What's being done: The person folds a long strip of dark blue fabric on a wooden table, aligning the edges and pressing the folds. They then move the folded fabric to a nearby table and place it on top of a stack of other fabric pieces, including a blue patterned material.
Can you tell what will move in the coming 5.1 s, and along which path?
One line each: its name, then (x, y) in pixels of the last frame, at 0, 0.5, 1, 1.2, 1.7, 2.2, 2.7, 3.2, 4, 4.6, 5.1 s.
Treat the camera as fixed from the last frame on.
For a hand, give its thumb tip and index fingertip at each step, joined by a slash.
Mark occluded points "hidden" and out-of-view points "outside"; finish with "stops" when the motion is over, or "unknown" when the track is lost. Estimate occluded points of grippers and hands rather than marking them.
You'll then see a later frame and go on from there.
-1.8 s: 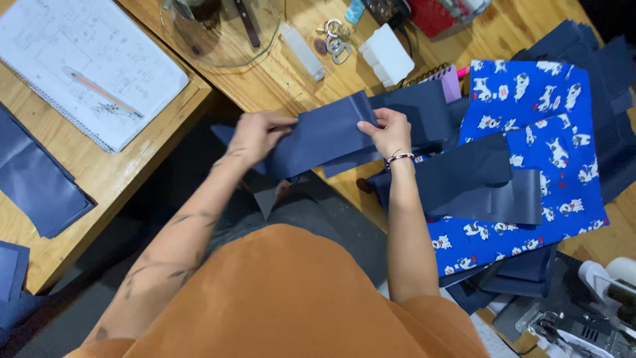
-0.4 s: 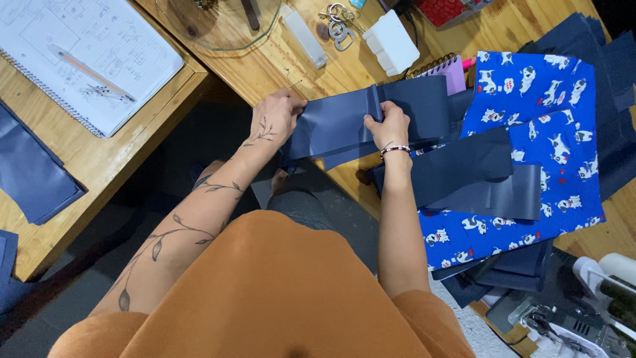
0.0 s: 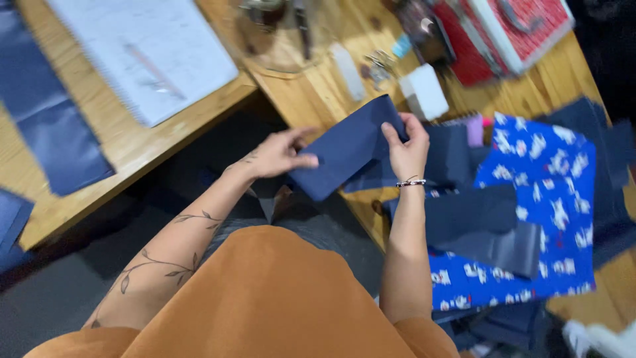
folded navy fabric strip: (348, 147) (123, 104) (5, 94) (20, 99) outside (20, 126) (21, 134) outside (277, 183) outside outside
blue dog-print fabric: (532, 204) (532, 204) (532, 204) (532, 204) (532, 204) (532, 204) (532, 204) (532, 204) (532, 204) (532, 204) (529, 227)
left hand: (318, 163)/(314, 134) (155, 188)/(155, 193) (39, 162)/(32, 154) (25, 161)/(12, 159) outside outside outside outside (258, 172)/(270, 155) (407, 345)/(429, 357) (435, 257)/(436, 256)
right hand: (384, 124)/(390, 116) (87, 5)/outside outside outside outside (15, 115)/(43, 85) (20, 116)/(45, 96) outside (285, 192)/(312, 183) outside outside

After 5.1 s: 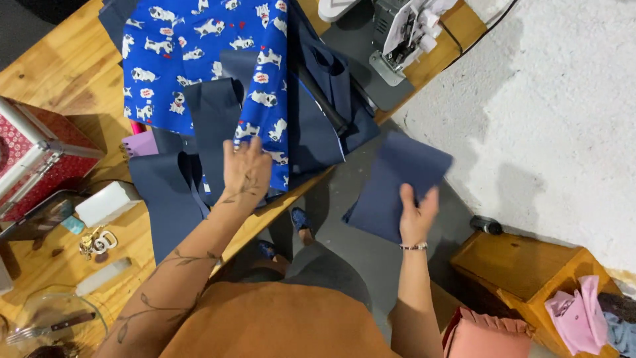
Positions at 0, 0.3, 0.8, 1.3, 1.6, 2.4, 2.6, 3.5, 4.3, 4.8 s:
folded navy fabric strip: (399, 186) (391, 150) (401, 157) (249, 144) hidden hidden hidden hidden hidden hidden
blue dog-print fabric: (214, 70) (213, 63) (177, 61) (160, 84) (184, 93) (268, 100) (269, 96) (263, 63) (217, 86) (265, 64)
navy fabric panel: (313, 134) (318, 125) (227, 107) (227, 91) (248, 93) (306, 121) (316, 117) hidden hidden hidden
zebra-print fabric: hidden hidden hidden hidden hidden hidden hidden (239, 177) (307, 114) (403, 160)
left hand: (262, 167)/(262, 164) (321, 183)/(322, 133) (192, 122)/(198, 116) (203, 102)/(205, 99) (219, 109)/(228, 118) (301, 180)/(282, 161) (310, 198)/(292, 193) (262, 199)/(206, 169) (217, 147)/(221, 147) (298, 251)/(299, 244)
right hand: (401, 185)/(417, 180) (391, 158)/(378, 152) (401, 160)/(401, 157) (252, 112)/(264, 100) (241, 120)/(248, 111) (317, 134)/(334, 127) (307, 145)/(329, 124) (242, 110)/(243, 95) (339, 142)/(347, 127) (410, 206)/(427, 189)

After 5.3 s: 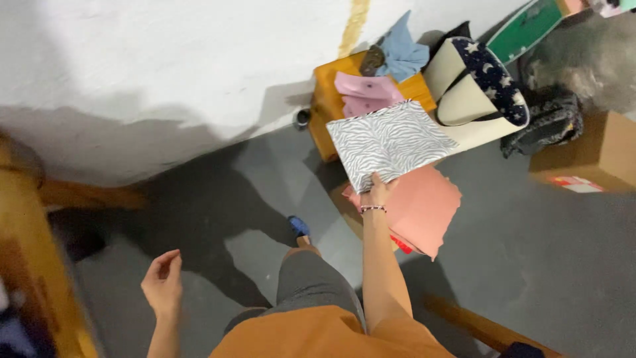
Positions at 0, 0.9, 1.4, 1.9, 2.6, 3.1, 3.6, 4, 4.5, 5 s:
dark navy fabric strip: (74, 99) (74, 99) (74, 99) (74, 99) (124, 85) (158, 107) (153, 109) (86, 184) (114, 190) (95, 229)
glossy navy fabric strip: (143, 51) (143, 51) (143, 51) (143, 51) (143, 51) (134, 59) (115, 79) hidden hidden hidden
zebra-print fabric: (390, 142) (404, 115) (508, 203) hidden hidden hidden hidden hidden hidden hidden
left hand: (176, 256)/(179, 253) (253, 281)/(256, 275) (309, 242)/(306, 235) (243, 231)/(244, 224) (144, 122)/(126, 118) (153, 117)/(130, 118) (140, 115)/(128, 121) (62, 186)/(43, 182) (138, 259)/(125, 261) outside
right hand: (372, 174)/(394, 166) (382, 138)/(387, 142) (383, 209)/(379, 212) (282, 135)/(279, 133) (188, 93)/(197, 95) (190, 105)/(190, 81) (151, 87)/(146, 96) (63, 152)/(65, 135) (105, 159)/(74, 133) outside

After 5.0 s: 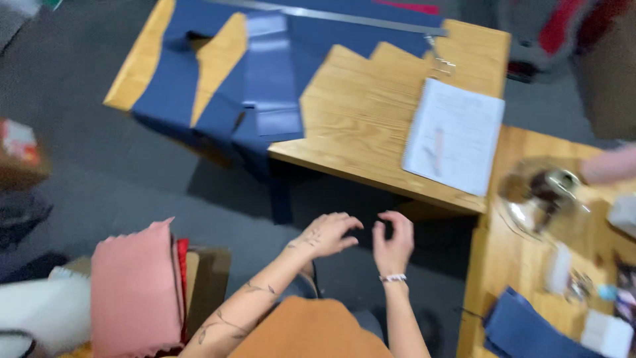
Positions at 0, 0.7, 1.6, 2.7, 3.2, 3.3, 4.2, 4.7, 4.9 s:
long shiny navy fabric strip: (271, 75) (254, 38) (246, 40) (222, 69) (277, 115) (276, 112) (249, 66) (251, 63) (253, 75)
left hand: (357, 241)/(358, 228) (274, 162)/(274, 155) (260, 114)/(255, 117) (182, 30)/(175, 31) (140, 54)/(133, 51) (143, 57)/(138, 55) (302, 125)/(302, 133) (300, 122)/(297, 128) (301, 128)/(296, 137)
right hand: (381, 224)/(382, 219) (276, 149)/(267, 117) (282, 131)/(303, 119) (371, 200)/(383, 200) (414, 163)/(423, 160) (413, 160)/(419, 157) (295, 134)/(309, 133) (298, 128)/(310, 127) (300, 134)/(311, 133)

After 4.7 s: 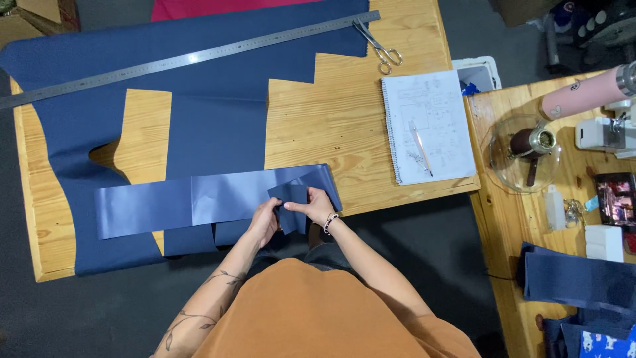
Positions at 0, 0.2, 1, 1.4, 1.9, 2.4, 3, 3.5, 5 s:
long shiny navy fabric strip: (219, 199) (220, 200) (220, 200) (221, 199) (220, 200) (220, 200) (225, 201) (228, 199) (242, 177)
left hand: (284, 200)/(283, 205) (284, 199)/(279, 203) (285, 203)/(288, 203) (286, 203)/(289, 203) (285, 203)/(288, 203) (286, 202)/(289, 203) (275, 191)/(305, 194) (279, 187)/(325, 190) (87, 222)/(82, 223)
right hand: (285, 206)/(293, 194) (288, 207)/(295, 196) (292, 208)/(298, 198) (293, 208)/(299, 198) (293, 209)/(299, 198) (290, 208)/(296, 197) (297, 205)/(307, 185) (328, 181)/(330, 168) (384, 125)/(388, 122)

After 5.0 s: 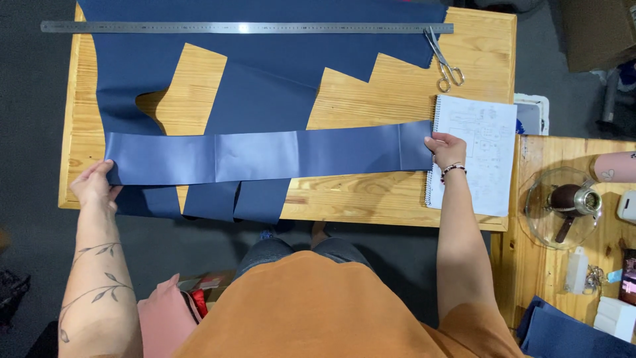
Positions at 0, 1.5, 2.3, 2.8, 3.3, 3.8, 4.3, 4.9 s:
long shiny navy fabric strip: (270, 155) (261, 161) (275, 153) (288, 72) (289, 53) (307, 54) stops
left hand: (112, 160)/(107, 160) (102, 175)/(82, 183) (111, 167)/(110, 161) (130, 79)/(130, 68) (142, 54)/(142, 46) (153, 56)/(154, 38) (155, 61)/(153, 26) (154, 64)/(155, 28)
right hand: (425, 139)/(430, 137) (418, 146)/(425, 141) (443, 129)/(449, 124) (462, 54)/(476, 49) (455, 45)/(452, 38) (458, 49)/(456, 37) (463, 52)/(460, 37) (464, 53)/(461, 35)

